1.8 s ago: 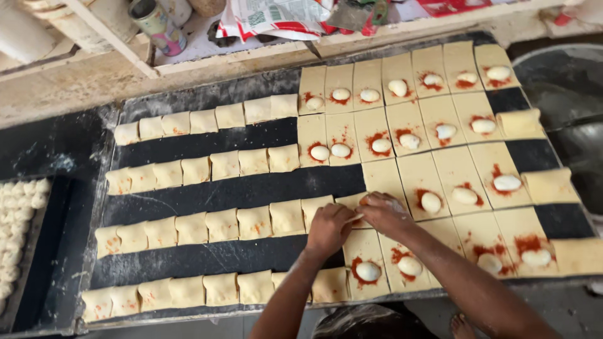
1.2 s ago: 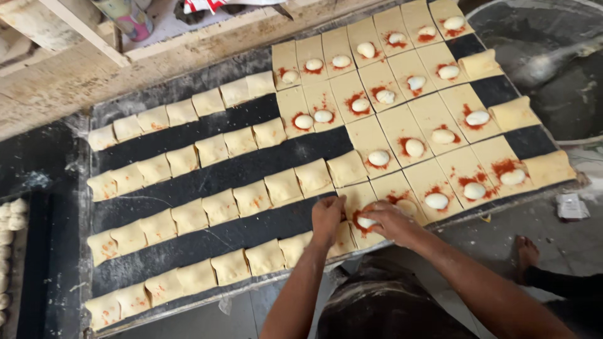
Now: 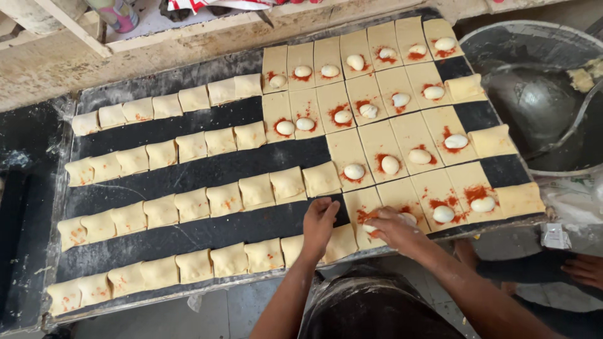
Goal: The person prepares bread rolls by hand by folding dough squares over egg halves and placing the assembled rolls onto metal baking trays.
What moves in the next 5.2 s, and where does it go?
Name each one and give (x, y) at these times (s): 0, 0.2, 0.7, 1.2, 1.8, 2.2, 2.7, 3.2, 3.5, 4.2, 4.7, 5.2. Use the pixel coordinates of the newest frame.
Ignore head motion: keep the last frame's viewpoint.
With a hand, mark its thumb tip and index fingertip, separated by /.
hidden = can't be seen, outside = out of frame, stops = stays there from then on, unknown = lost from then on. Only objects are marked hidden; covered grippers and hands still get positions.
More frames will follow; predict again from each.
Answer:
dough square with egg: (366, 217) (370, 213) (378, 233) (370, 235) stops
dough square with egg: (401, 201) (401, 201) (401, 201) (408, 202) (409, 211) (411, 217) (404, 229) stops
dough square with egg: (437, 200) (437, 200) (437, 200) (437, 200) (437, 200) (437, 200) (440, 202) (449, 205) (453, 214) (440, 214) stops
dough square with egg: (474, 192) (474, 192) (474, 192) (474, 192) (474, 192) (474, 192) (474, 192) (474, 192) (474, 192) (475, 194) (498, 201) (481, 200)
left hand: (339, 207)/(332, 202) (351, 196)/(341, 196) (366, 233)/(365, 226) (373, 213)/(366, 207) (394, 202)/(388, 195) (406, 239)/(407, 230) (416, 185)/(403, 184) (436, 187)/(428, 184) (444, 220)/(448, 211) (451, 178)/(436, 179) (479, 210)/(481, 201) (410, 182)/(404, 175)
right hand: (373, 236)/(365, 223) (373, 238)/(364, 226) (377, 223)/(370, 218) (406, 228)/(397, 213) (410, 209)/(401, 196) (418, 237)/(411, 227) (443, 225)/(432, 213) (446, 195)/(440, 178) (447, 221)/(445, 216) (480, 218)/(467, 205) (488, 203)/(482, 196) (446, 204)/(443, 194)

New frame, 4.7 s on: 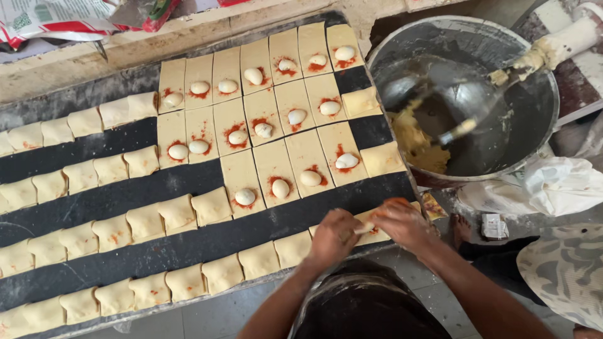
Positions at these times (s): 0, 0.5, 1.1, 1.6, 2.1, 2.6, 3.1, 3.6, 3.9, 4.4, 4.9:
dough square with egg: (243, 184) (243, 184) (240, 184) (237, 184) (235, 195) (239, 202) stops
dough square with egg: (276, 173) (276, 173) (276, 173) (276, 173) (276, 173) (267, 176) (280, 174) (276, 191) (273, 191) (272, 186) (272, 186)
dough square with egg: (309, 163) (309, 163) (309, 163) (309, 163) (309, 163) (309, 163) (309, 163) (309, 163) (309, 163) (311, 167) (310, 181)
dough square with egg: (371, 227) (355, 231) stops
left hand: (358, 234)/(360, 225) (285, 210)/(280, 202) (225, 159)/(218, 161) (228, 163)/(220, 155) (225, 207)/(224, 196) (224, 197)/(218, 187) (266, 155)/(260, 155) (262, 204)/(264, 193) (272, 209)/(268, 199) (299, 148)/(296, 156) (302, 198)/(305, 186)
right hand: (375, 223)/(370, 215) (329, 228)/(326, 218) (241, 204)/(233, 193) (238, 178)/(233, 162) (249, 203)/(245, 198) (272, 202)/(269, 183) (284, 194)/(270, 184) (285, 197)/(282, 192) (297, 199)/(294, 186) (316, 188)/(307, 174) (318, 191)/(318, 187)

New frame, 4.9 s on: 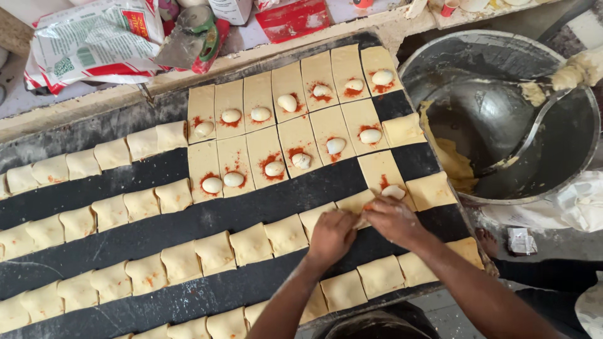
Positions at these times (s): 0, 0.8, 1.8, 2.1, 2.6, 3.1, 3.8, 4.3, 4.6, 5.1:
dough square with egg: (384, 177) (385, 185) (405, 194) stops
dough square with egg: (202, 114) (202, 114) (202, 114) (202, 114) (202, 114) (202, 114) (219, 117) (206, 121) (215, 125) (215, 125)
dough square with egg: (230, 109) (230, 109) (230, 109) (230, 109) (230, 109) (230, 109) (230, 109) (230, 109) (250, 115) (235, 114)
left hand: (353, 228)/(356, 216) (371, 165)/(362, 165) (256, 174)/(254, 168) (192, 150)/(185, 150) (208, 150)/(204, 151) (198, 197)/(201, 184) (210, 128)/(212, 119) (205, 140)/(187, 117) (202, 138)/(195, 130) (221, 135)/(220, 138)
right hand: (366, 219)/(366, 215) (394, 204)/(386, 192) (305, 198)/(304, 187) (214, 188)/(211, 171) (217, 189)/(211, 176) (217, 193)/(214, 187) (218, 93)/(220, 89) (210, 134)/(211, 128) (249, 85)/(248, 77) (239, 128)/(237, 117)

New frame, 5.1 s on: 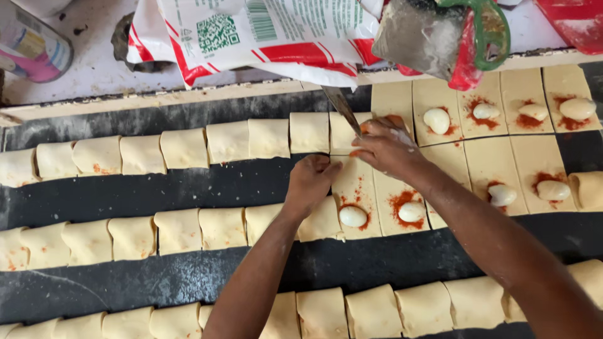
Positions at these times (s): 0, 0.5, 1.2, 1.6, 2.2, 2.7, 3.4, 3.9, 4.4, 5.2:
dough square with egg: (356, 198) (360, 202) (354, 209) (353, 223) (371, 230) stops
dough square with egg: (400, 205) (400, 205) (400, 205) (400, 205) (400, 205) (405, 195) (416, 219) (423, 219) (420, 224) (420, 224)
dough square with egg: (392, 104) (392, 104) (392, 104) (392, 104) (392, 104) (392, 104) (392, 104) (392, 104) (390, 129) (402, 126)
dough square with egg: (437, 113) (437, 113) (437, 113) (437, 113) (437, 113) (437, 113) (437, 113) (437, 113) (437, 113) (430, 126)
left hand: (339, 164)/(326, 162) (346, 168)/(338, 159) (340, 182)/(340, 171) (342, 222)/(342, 204) (338, 223)/(334, 183) (390, 164)/(372, 165) (406, 212)/(407, 196) (406, 202)/(406, 191) (392, 142)/(390, 125) (419, 148)/(427, 129)
right hand: (358, 153)/(358, 139) (360, 234)/(350, 212) (356, 180)/(354, 170) (364, 223)/(360, 216) (390, 226)/(388, 209) (410, 220)/(404, 206) (417, 201)/(412, 195) (423, 173)/(422, 162) (396, 95)/(397, 84) (429, 80)/(429, 76)

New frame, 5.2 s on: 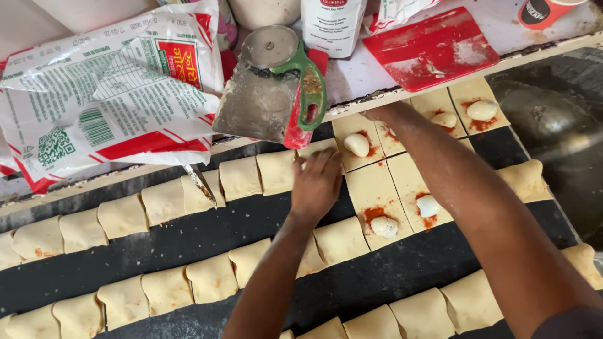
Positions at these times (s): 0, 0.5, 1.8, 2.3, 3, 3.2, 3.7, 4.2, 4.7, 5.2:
dough square with egg: (378, 205) (378, 205) (385, 231) (391, 232) (381, 233) stops
dough square with egg: (417, 193) (417, 193) (417, 193) (417, 193) (430, 203) (434, 223) (431, 217) stops
dough square with egg: (461, 176) (461, 176) (461, 176) (461, 176) (461, 176) (461, 176) (452, 185) (453, 190) (483, 200) (511, 194)
dough square with egg: (318, 153) (317, 169) stops
dough square with egg: (358, 141) (360, 147) (361, 157) stops
dough square with egg: (478, 105) (478, 105) (478, 105) (478, 105) (478, 105) (478, 105) (478, 105) (478, 105) (478, 105) (460, 114)
left hand: (338, 171)/(340, 152) (360, 157)/(352, 141) (373, 226)/(367, 218) (391, 253)/(390, 239) (413, 177)/(404, 174) (420, 223)/(420, 214) (416, 212)/(412, 199) (436, 164)/(422, 170) (478, 223)/(487, 211) (500, 200)/(504, 185)
right hand: (350, 98)/(351, 93) (356, 123)/(356, 116) (393, 229)/(385, 210) (420, 236)/(414, 220) (433, 202)/(429, 182) (432, 207)/(427, 201) (463, 211)/(457, 193) (469, 218)/(459, 200) (491, 215)/(484, 209) (445, 94)/(442, 83)

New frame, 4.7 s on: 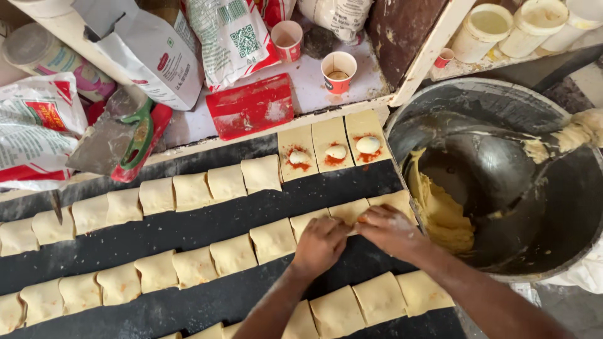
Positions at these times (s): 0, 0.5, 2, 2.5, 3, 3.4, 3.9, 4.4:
dough square with egg: (298, 153) (298, 153) (297, 157) (286, 163) (279, 160) (279, 160) hidden hidden
dough square with egg: (332, 144) (332, 144) (326, 150) (318, 159) (315, 147) (315, 147) hidden hidden
left hand: (345, 235)/(350, 225) (355, 215)/(356, 203) (298, 156)/(296, 150) (291, 170)/(289, 158) (259, 203)/(253, 197) (260, 327)/(249, 322) outside outside
right hand: (363, 230)/(359, 224) (357, 121)/(356, 111) (338, 159)/(336, 150) (290, 119)/(292, 107) (301, 191)/(294, 177) (324, 261)/(317, 244) outside outside

